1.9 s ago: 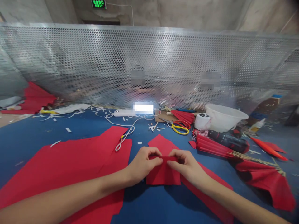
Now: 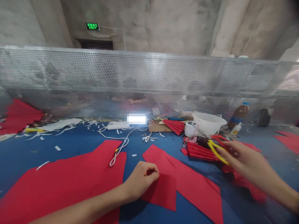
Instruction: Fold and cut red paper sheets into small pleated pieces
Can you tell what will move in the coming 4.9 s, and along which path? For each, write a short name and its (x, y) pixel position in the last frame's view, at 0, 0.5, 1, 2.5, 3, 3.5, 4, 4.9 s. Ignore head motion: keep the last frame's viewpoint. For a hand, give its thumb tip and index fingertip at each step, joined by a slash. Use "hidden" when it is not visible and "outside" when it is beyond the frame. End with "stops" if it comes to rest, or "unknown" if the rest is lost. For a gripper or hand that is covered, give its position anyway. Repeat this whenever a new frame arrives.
small red paper piece: (161, 190) (165, 190) (164, 188) (158, 187) (159, 182) (159, 176) (160, 176) (161, 178)
yellow-handled scissors: (213, 147) (253, 169) stops
left hand: (157, 175)/(156, 183) (159, 175)/(160, 181) (159, 175)/(159, 181) (158, 171)/(158, 177) (160, 170)/(159, 175) (159, 165)/(157, 170) (163, 170)/(159, 177) (162, 173)/(159, 180)

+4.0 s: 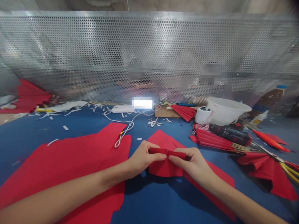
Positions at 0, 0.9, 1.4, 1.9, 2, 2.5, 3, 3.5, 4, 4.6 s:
small red paper piece: (166, 162) (167, 164) (167, 163) (166, 160) (166, 160) (166, 160) (167, 160) (168, 159) (168, 160) (172, 169)
left hand: (170, 157)/(165, 163) (169, 159)/(164, 165) (170, 159)/(168, 163) (169, 156)/(164, 163) (167, 154)/(162, 161) (169, 159)/(162, 164) (169, 157)/(164, 163) (169, 160)/(158, 163) (169, 160)/(162, 166) (151, 134)/(157, 154)
right hand: (169, 156)/(168, 164) (168, 158)/(164, 160) (168, 157)/(167, 164) (169, 158)/(163, 158) (169, 157)/(164, 156) (167, 159)/(164, 162) (169, 158)/(167, 164) (166, 159)/(162, 160) (167, 159)/(164, 164) (171, 160)/(172, 167)

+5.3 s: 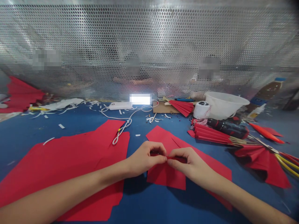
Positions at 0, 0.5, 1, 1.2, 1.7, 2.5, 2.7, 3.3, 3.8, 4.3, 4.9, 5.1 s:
small red paper piece: (166, 173) (165, 175) (165, 177) (166, 180) (166, 180) (167, 176) (166, 176) (169, 168) (169, 170) (168, 171) (168, 165) (168, 164)
left hand: (166, 160)/(165, 161) (164, 160)/(166, 163) (165, 162)/(166, 166) (164, 162)/(166, 167) (165, 163)/(168, 169) (166, 163)/(168, 169) (166, 163)/(168, 169) (166, 158)/(166, 163) (168, 161)/(168, 165) (168, 161)/(168, 165) (167, 160)/(162, 163) (168, 161)/(161, 165)
right hand: (167, 161)/(169, 170) (170, 161)/(170, 168) (169, 162)/(171, 170) (170, 164)/(170, 171) (173, 168)/(171, 173) (171, 163)/(169, 168) (171, 163)/(172, 169) (167, 159)/(167, 165) (168, 161)/(169, 169) (169, 161)/(178, 172) (169, 158)/(170, 164) (169, 159)/(170, 167)

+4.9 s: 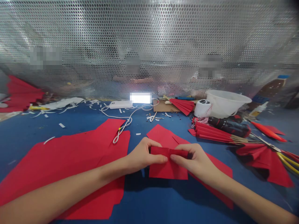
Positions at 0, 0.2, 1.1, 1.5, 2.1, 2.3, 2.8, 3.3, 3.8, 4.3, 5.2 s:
small red paper piece: (169, 164) (169, 163) (167, 160) (169, 156) (169, 157) (169, 156) (169, 156) (169, 157) (170, 157) (180, 155) (173, 161)
left hand: (168, 159)/(163, 162) (168, 160)/(162, 163) (168, 157)/(162, 162) (168, 159)/(168, 160) (170, 157)/(162, 162) (170, 158)/(165, 162) (170, 156)/(165, 160) (170, 156)/(160, 161) (169, 156)/(162, 161) (162, 144)/(159, 144) (165, 151)/(164, 158)
right hand: (170, 157)/(171, 163) (170, 158)/(171, 166) (169, 160)/(170, 166) (170, 159)/(171, 166) (170, 158)/(171, 165) (170, 158)/(172, 166) (170, 158)/(169, 164) (170, 158)/(175, 167) (170, 159)/(176, 166) (172, 153)/(172, 157) (168, 154)/(169, 153)

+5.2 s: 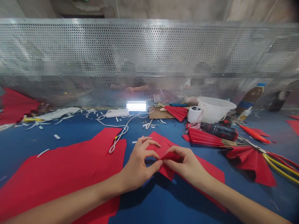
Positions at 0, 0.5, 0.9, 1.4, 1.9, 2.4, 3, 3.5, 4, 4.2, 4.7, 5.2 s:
small red paper piece: (168, 168) (166, 162) (164, 164) (163, 163) (163, 164) (164, 166) (164, 166) (165, 173) (164, 170) (165, 170) (165, 186) (165, 173)
left hand: (160, 159)/(160, 165) (162, 160)/(163, 154) (157, 160)/(162, 159) (164, 160)/(163, 163) (164, 165)/(164, 164) (165, 163)/(162, 170) (164, 163)/(162, 170) (166, 169)/(162, 176) (165, 165)/(161, 174) (165, 165)/(160, 175) (163, 179)/(160, 189) (163, 168)/(160, 180)
right hand: (163, 161)/(164, 160) (165, 159)/(165, 161) (167, 156)/(163, 157) (164, 159)/(163, 158) (164, 161)/(162, 158) (165, 163)/(162, 161) (165, 164)/(162, 160) (164, 163)/(165, 170) (164, 161)/(166, 170) (166, 161)/(170, 171) (168, 181)/(170, 189) (167, 167)/(166, 172)

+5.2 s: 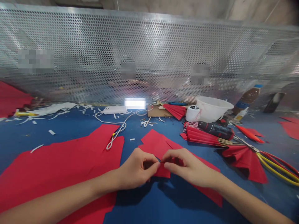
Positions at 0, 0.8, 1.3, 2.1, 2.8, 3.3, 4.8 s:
small red paper piece: (163, 170) (161, 172) (163, 179) (161, 168) (163, 169) (157, 162) (165, 156)
left hand: (160, 165)/(157, 177) (159, 165)/(156, 172) (159, 172)/(157, 178) (160, 159)/(155, 165) (163, 161)/(156, 168) (159, 153)/(151, 162) (161, 154)/(156, 152)
right hand: (165, 164)/(164, 169) (167, 169)/(177, 176) (164, 171)/(167, 177) (166, 164)/(174, 173) (163, 165)/(168, 174) (167, 168)/(159, 160) (165, 156)/(173, 158)

